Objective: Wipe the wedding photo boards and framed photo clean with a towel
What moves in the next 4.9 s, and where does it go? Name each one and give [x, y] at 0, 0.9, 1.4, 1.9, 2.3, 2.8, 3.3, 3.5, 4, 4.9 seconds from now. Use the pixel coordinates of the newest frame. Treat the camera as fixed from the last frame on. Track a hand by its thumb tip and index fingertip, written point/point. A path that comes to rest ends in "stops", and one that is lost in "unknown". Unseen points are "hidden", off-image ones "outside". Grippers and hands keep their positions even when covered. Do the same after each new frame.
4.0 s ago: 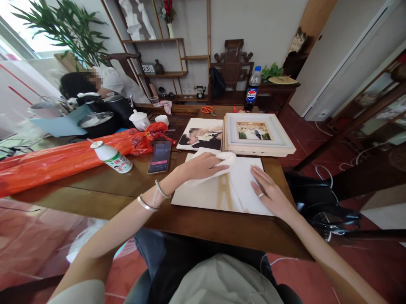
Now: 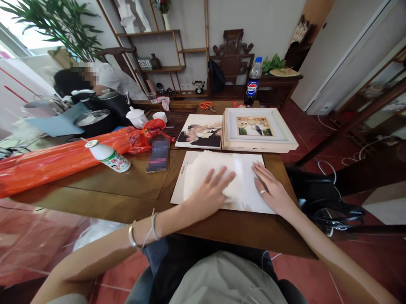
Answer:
white towel: [211, 177] [194, 189] [197, 163] [192, 201] [194, 160] [196, 197] [206, 173] [205, 197] [200, 159] [219, 158]
left hand: [230, 203]/[223, 200] [210, 218]/[202, 216] [208, 184]/[203, 182] [205, 235]/[194, 233] [204, 180]/[200, 179] [204, 225]/[199, 227] [218, 194]/[217, 194] [217, 226]/[214, 226] [193, 176]/[196, 177] [212, 164]/[219, 166]

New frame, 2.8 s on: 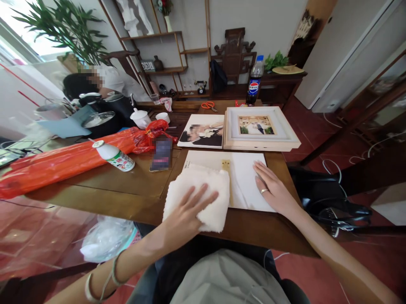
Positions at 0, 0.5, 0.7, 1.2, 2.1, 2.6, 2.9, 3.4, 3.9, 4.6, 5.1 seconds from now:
white towel: [198, 196] [207, 172] [207, 196] [202, 159] [220, 157] [236, 163] [228, 168] [231, 186] [234, 203] [228, 206] [202, 164]
left hand: [206, 223]/[201, 225] [220, 192]/[219, 193] [218, 224]/[216, 224] [194, 175]/[198, 176] [213, 163]/[221, 165] [238, 171]/[243, 171] [247, 189]/[237, 186] [252, 213]/[246, 206] [260, 233]/[254, 218] [241, 238]/[237, 231] [213, 182]/[211, 181]

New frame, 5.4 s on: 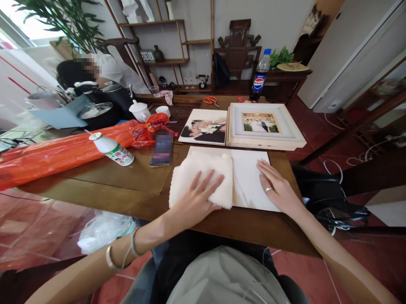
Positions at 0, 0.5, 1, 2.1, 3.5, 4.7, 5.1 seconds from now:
white towel: [202, 180] [199, 160] [200, 193] [199, 157] hidden [231, 174] [225, 188]
left hand: [219, 208]/[210, 204] [212, 182]/[208, 178] [210, 229]/[206, 221] [188, 166]/[191, 171] unknown

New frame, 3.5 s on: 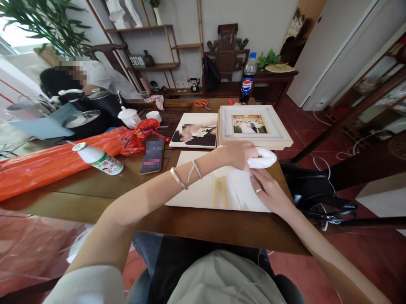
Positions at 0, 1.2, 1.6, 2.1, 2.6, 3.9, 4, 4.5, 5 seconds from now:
white towel: hidden [222, 176] [216, 191] [198, 209] [188, 163] [192, 199] [192, 199] [194, 163] [195, 198]

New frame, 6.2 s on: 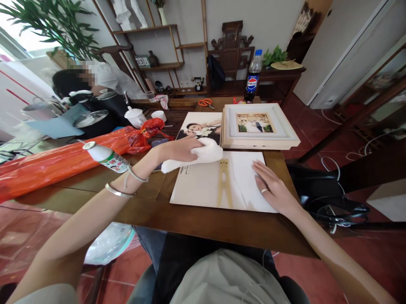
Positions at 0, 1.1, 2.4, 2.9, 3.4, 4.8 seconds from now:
white towel: [198, 154] [248, 162] [229, 197] [208, 173] [201, 173] [231, 182]
left hand: [193, 155]/[197, 156] [243, 170]/[250, 175] [248, 228]/[243, 219] [224, 196]/[217, 195] [212, 193]/[207, 192] [249, 204]/[245, 197]

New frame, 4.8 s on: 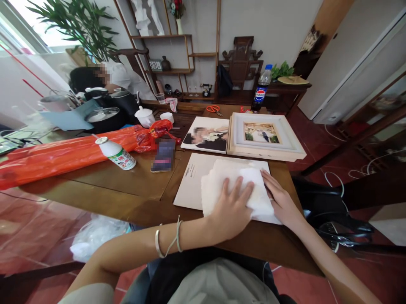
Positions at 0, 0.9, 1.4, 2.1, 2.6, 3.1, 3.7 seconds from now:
white towel: [235, 189] [208, 183] [210, 163] [240, 211] [246, 181] [196, 222] [174, 193]
wedding photo board with dark front and white back: [228, 186] [228, 186] [228, 186] [228, 186] [228, 186] [226, 187] [239, 200]
left hand: [252, 213]/[248, 206] [221, 206]/[222, 206] [203, 167]/[207, 170] [260, 234]/[259, 222] [267, 204]/[268, 193] [193, 244]/[208, 240] [172, 211]/[176, 226]
right hand: [265, 191]/[257, 173] [261, 187]/[258, 173] [261, 188]/[258, 174] [268, 186]/[259, 173] [280, 182]/[275, 168] [243, 215]/[235, 190] [228, 248]/[230, 220]

